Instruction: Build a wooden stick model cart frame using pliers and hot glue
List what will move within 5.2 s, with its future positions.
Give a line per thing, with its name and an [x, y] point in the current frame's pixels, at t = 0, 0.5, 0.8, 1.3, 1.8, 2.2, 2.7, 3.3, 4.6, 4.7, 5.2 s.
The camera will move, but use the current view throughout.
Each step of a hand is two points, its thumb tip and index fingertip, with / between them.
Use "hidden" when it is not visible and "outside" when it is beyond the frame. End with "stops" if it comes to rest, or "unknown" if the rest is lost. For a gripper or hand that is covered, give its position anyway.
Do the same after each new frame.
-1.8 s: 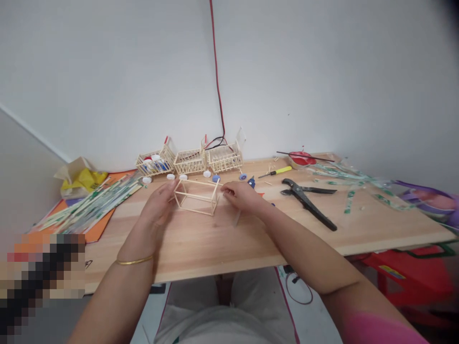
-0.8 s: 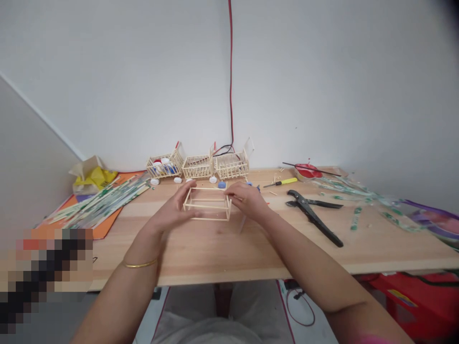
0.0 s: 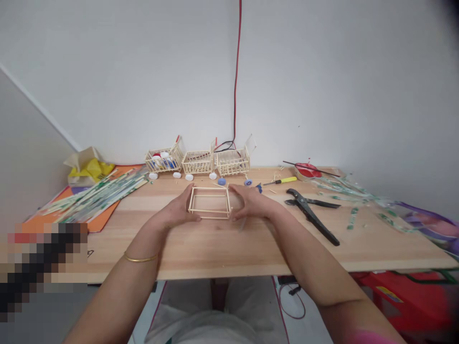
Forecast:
wooden stick box frame: [209, 203] [209, 203] [208, 204] [209, 203] [211, 202] [213, 201] [220, 207] [220, 197] [216, 214] [214, 215] [210, 204]
right hand: [234, 220]/[227, 187] [229, 219]/[226, 196] [228, 219]/[227, 199] [228, 219]/[226, 199] [234, 214]/[225, 191] [234, 214]/[227, 189] [239, 208]/[227, 186] [238, 195]/[236, 176] [234, 193]/[232, 188] [232, 194]/[229, 189] [228, 188]/[228, 182]

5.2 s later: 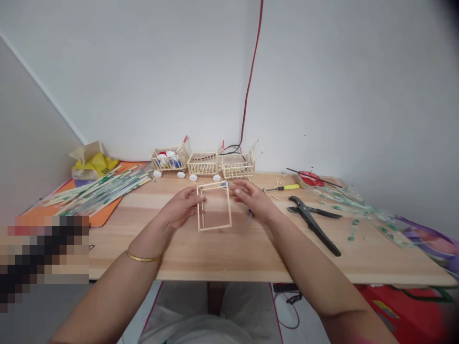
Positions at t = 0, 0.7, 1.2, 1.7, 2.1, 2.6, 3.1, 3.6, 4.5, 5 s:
right hand: [234, 191]/[233, 185] [224, 209]/[219, 199] [223, 202]/[224, 181] [220, 205]/[217, 186] [219, 206]/[216, 188] [219, 207]/[215, 189] [219, 207]/[216, 191] [219, 207]/[216, 190] [228, 196]/[219, 190] [224, 200]/[216, 194]

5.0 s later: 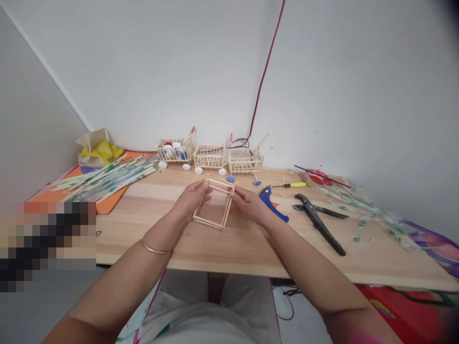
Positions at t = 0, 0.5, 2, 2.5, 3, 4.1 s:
wooden stick box frame: [214, 204] [215, 192] [226, 181] [221, 169] [217, 170] [216, 170]
left hand: [211, 182]/[212, 183] [205, 178]/[201, 174] [211, 184]/[212, 182] [198, 175]/[199, 174] [195, 175]/[196, 174] [192, 173]/[194, 173]
right hand: [231, 194]/[222, 187] [236, 187]/[231, 181] [250, 178]/[249, 174] [301, 164]/[293, 160] [269, 170]/[264, 172] [285, 165]/[277, 171]

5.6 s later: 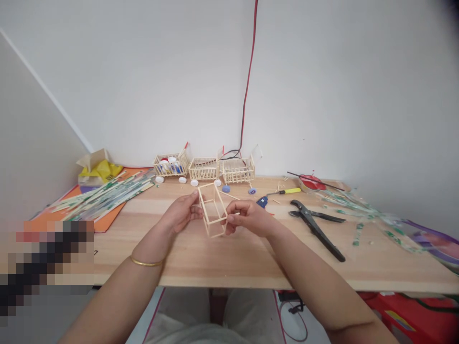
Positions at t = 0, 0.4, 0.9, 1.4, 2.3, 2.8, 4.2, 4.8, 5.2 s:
wooden stick box frame: [213, 210] [212, 219] [213, 220] [213, 220] [213, 226] stops
long wooden stick: [234, 197] [234, 197] [234, 197] [234, 197] [234, 197] [234, 197] [232, 190] [224, 197] [225, 197]
left hand: [200, 192]/[205, 199] [202, 194]/[204, 201] [204, 196]/[206, 198] [205, 196]/[206, 199] [177, 180]/[179, 185] [186, 184]/[186, 188] [195, 191]/[196, 192] [203, 201]/[205, 200] [205, 205]/[206, 201]
right hand: [228, 219]/[229, 220] [230, 245]/[219, 237] [231, 200]/[228, 196] [223, 210]/[219, 204] [246, 184]/[245, 190] [251, 184]/[247, 183] [237, 191]/[233, 192] [226, 199]/[222, 199] [227, 201]/[220, 200]

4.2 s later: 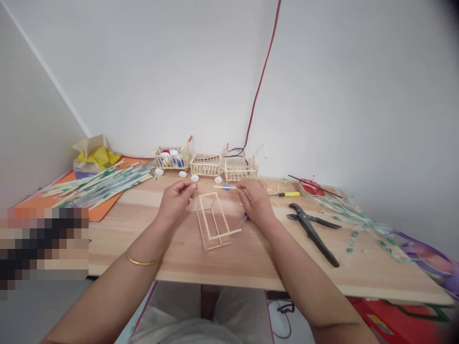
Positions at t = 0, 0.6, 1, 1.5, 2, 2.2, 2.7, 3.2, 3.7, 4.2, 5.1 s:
wooden stick box frame: [214, 222] [214, 222] [214, 222] [214, 222] [214, 222] [214, 222] [214, 222] [214, 222] [214, 222] [211, 225] [199, 201]
long wooden stick: [235, 188] [229, 195] [229, 195] [230, 196] [231, 196] [231, 196] [230, 196] [231, 195] [240, 189] [247, 185] [248, 183]
left hand: [197, 186]/[197, 187] [205, 197]/[206, 196] [206, 201]/[207, 197] [205, 203]/[206, 200] [205, 204]/[205, 201] [204, 205]/[205, 201] [200, 200]/[201, 194] [189, 183]/[189, 188] [215, 178]/[213, 184] [191, 217]/[194, 188] [182, 190]/[188, 174]
right hand: [239, 189]/[235, 190] [228, 196]/[223, 196] [228, 199]/[222, 197] [226, 199]/[223, 199] [226, 199]/[223, 200] [225, 199]/[223, 201] [226, 199]/[223, 201] [229, 198]/[225, 198] [236, 191]/[232, 191] [241, 188]/[238, 190] [240, 185]/[238, 188]

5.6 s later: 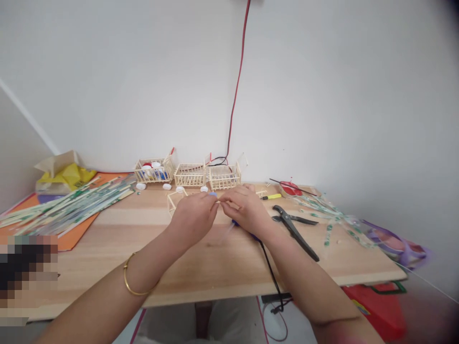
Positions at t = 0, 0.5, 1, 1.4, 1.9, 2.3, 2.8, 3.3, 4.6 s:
long wooden stick: [231, 200] [237, 197] [257, 202] [253, 202] [247, 202] [252, 203] [265, 207] [266, 209] [271, 212]
black cutting pliers: [294, 230] [294, 230] [294, 230] [294, 224] [296, 229] [288, 231] [261, 241] [259, 237] [262, 260]
left hand: [217, 204]/[216, 206] [221, 206]/[221, 216] [239, 222]/[239, 227] [240, 224]/[240, 228] [238, 219]/[235, 224] [238, 221]/[237, 228] [241, 225]/[238, 233] [241, 227]/[241, 232] [248, 261]/[263, 237]
right hand: [223, 203]/[221, 206] [245, 203]/[240, 196] [251, 230]/[257, 218] [282, 227]/[294, 212] [296, 238]/[296, 221] [299, 255]/[284, 225] [270, 263]/[257, 234] [267, 257]/[257, 240] [264, 277]/[271, 275]

